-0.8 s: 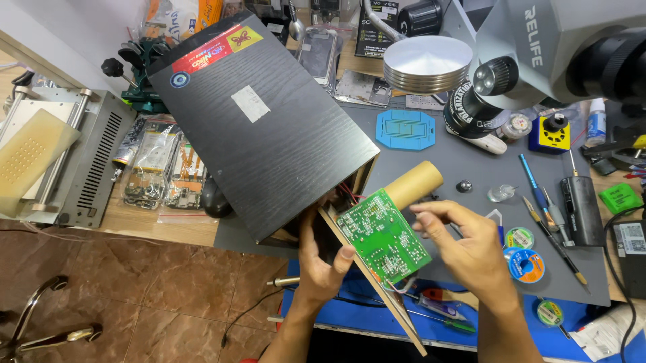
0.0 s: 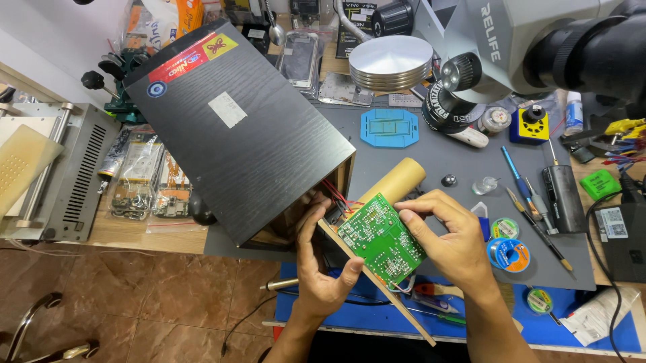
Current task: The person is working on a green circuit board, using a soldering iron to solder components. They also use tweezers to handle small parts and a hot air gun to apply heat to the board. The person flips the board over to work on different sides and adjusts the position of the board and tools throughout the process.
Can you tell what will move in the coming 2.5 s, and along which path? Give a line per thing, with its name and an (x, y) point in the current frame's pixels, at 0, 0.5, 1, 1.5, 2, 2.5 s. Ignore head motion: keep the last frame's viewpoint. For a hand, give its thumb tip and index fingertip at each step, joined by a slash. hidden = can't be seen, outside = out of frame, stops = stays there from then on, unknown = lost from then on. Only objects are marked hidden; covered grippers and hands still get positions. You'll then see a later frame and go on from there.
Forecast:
green circuit board on wooden panel with cardboard tube: (380, 242) (371, 247) (365, 248) (362, 241) (361, 236) (362, 235)
left hand: (359, 265)/(321, 213) (339, 260)/(315, 210) (331, 253)/(315, 204) (330, 244)/(304, 198) (332, 239)/(298, 195) (335, 238)/(298, 194)
right hand: (406, 219)/(399, 214) (394, 222)/(393, 224) (411, 219)/(401, 215) (432, 214)/(427, 237) (411, 222)/(403, 219) (386, 218)/(384, 212)

